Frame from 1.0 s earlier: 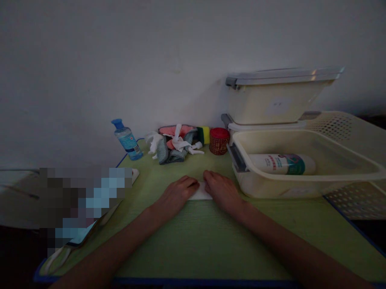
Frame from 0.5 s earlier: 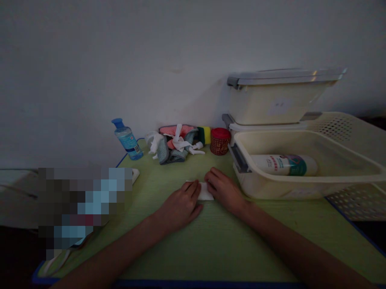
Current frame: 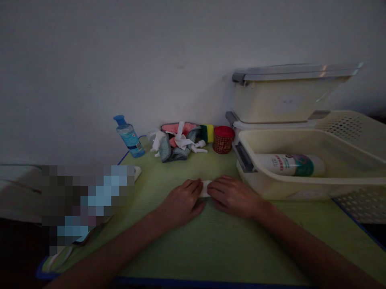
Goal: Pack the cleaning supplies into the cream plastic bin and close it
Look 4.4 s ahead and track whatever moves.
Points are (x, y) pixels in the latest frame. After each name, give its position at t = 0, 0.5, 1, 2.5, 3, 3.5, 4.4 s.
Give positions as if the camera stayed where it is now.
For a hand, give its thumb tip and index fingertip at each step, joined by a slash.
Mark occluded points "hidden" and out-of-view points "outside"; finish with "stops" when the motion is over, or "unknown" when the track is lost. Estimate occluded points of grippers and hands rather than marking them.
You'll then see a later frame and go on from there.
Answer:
folded white glove: (205, 189) (203, 184) (206, 201) (208, 188) (206, 183) (208, 192) (216, 213)
left hand: (203, 201)/(204, 186) (197, 187)/(204, 184) (209, 206)/(207, 205) (207, 196)/(200, 184) (201, 188)/(200, 182) (202, 196)/(203, 191) (212, 210)/(206, 188)
right hand: (212, 196)/(211, 195) (212, 182)/(208, 181) (204, 191)/(211, 197) (208, 192)/(208, 194) (208, 186)/(208, 188) (211, 196)/(208, 187) (202, 194)/(207, 205)

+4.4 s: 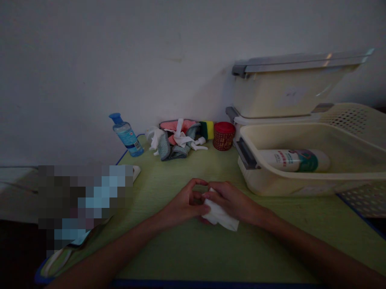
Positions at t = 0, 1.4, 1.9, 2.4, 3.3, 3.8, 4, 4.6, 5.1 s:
folded white glove: (218, 212) (223, 209) (223, 209) (219, 205) (213, 200) (213, 199) (212, 200) (201, 170) (202, 176)
left hand: (214, 209)/(207, 186) (209, 209)/(207, 203) (213, 211)/(212, 201) (211, 196)/(207, 199) (208, 200)/(217, 194) (208, 191)/(209, 201) (202, 186)/(203, 203) (190, 170)/(191, 172) (195, 176)/(197, 177)
right hand: (203, 193)/(209, 204) (205, 186)/(208, 200) (203, 184)/(207, 200) unknown

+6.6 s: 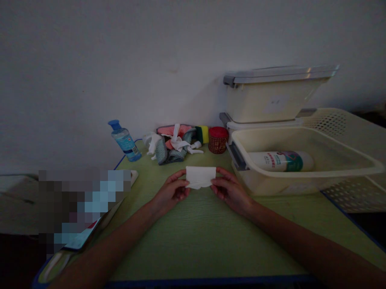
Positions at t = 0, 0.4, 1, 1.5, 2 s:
folded white glove: (200, 177) (200, 182) (198, 187) (198, 186) (189, 185)
left hand: (190, 183)/(191, 174) (188, 183)/(190, 178) (194, 183)/(195, 176) (194, 184)/(191, 184) (181, 180)/(180, 180)
right hand: (211, 181)/(211, 175) (213, 184)/(209, 179) (205, 183)/(205, 184) (206, 182)/(207, 183) (203, 179)/(206, 182)

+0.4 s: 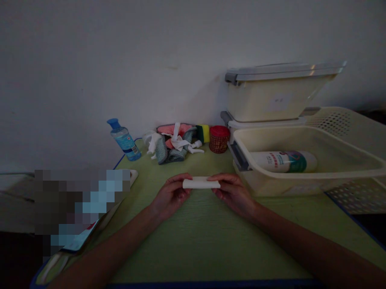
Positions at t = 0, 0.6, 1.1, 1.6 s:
folded white glove: (201, 183) (198, 188) (199, 186) (189, 186)
left hand: (188, 183)/(190, 178) (194, 183)/(196, 176) (194, 185)/(191, 184) (181, 181)/(180, 181)
right hand: (214, 185)/(210, 180) (206, 183)/(205, 185) (207, 182)/(208, 183) (204, 180)/(207, 183)

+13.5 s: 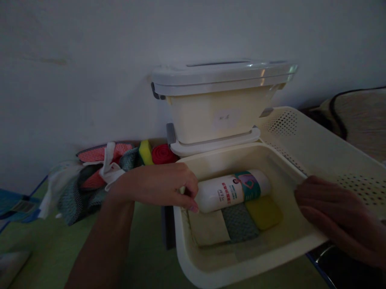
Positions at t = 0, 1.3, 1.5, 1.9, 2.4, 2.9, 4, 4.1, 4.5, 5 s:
crumpled white rag: (111, 168) (111, 168) (111, 168) (111, 168) (111, 168) (121, 172) (119, 171) (118, 171) (120, 174) (95, 178)
gray-green and pink cleaning cloth: (92, 181) (92, 181) (92, 181) (92, 181) (92, 181) (96, 178) (101, 177) (100, 177) (109, 176) (110, 183)
left hand: (196, 207)/(188, 210) (206, 188)/(186, 203) (200, 191)/(188, 204) (159, 193)/(169, 184) (122, 191)/(116, 175) (117, 195)/(124, 187) (117, 189)/(119, 190) (114, 189)/(118, 191) (119, 198)/(121, 187) (98, 188)/(103, 181)

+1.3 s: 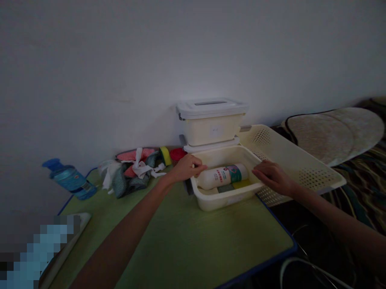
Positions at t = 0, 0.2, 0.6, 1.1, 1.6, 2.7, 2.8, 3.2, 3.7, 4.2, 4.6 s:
crumpled white rag: (141, 166) (141, 166) (141, 166) (141, 166) (146, 168) (147, 166) (146, 166) (146, 169) (133, 169) (95, 158) (127, 163)
gray-green and pink cleaning cloth: (131, 173) (131, 173) (131, 173) (131, 173) (132, 170) (137, 168) (137, 168) (141, 169) (144, 171) (126, 169) (144, 179)
left hand: (206, 166)/(196, 176) (203, 167)/(197, 176) (182, 168)/(186, 165) (148, 181)/(143, 170) (143, 184)/(148, 179) (147, 177)/(147, 179) (145, 176)/(146, 179) (146, 185)/(148, 177) (137, 174)/(140, 170) (117, 160)/(98, 143) (132, 169)/(124, 152)
right hand: (252, 171)/(265, 181) (250, 172)/(264, 182) (239, 186)/(243, 191) (162, 246)/(178, 248) (158, 230)/(166, 233) (161, 227)/(165, 229) (161, 229)/(164, 230) stops

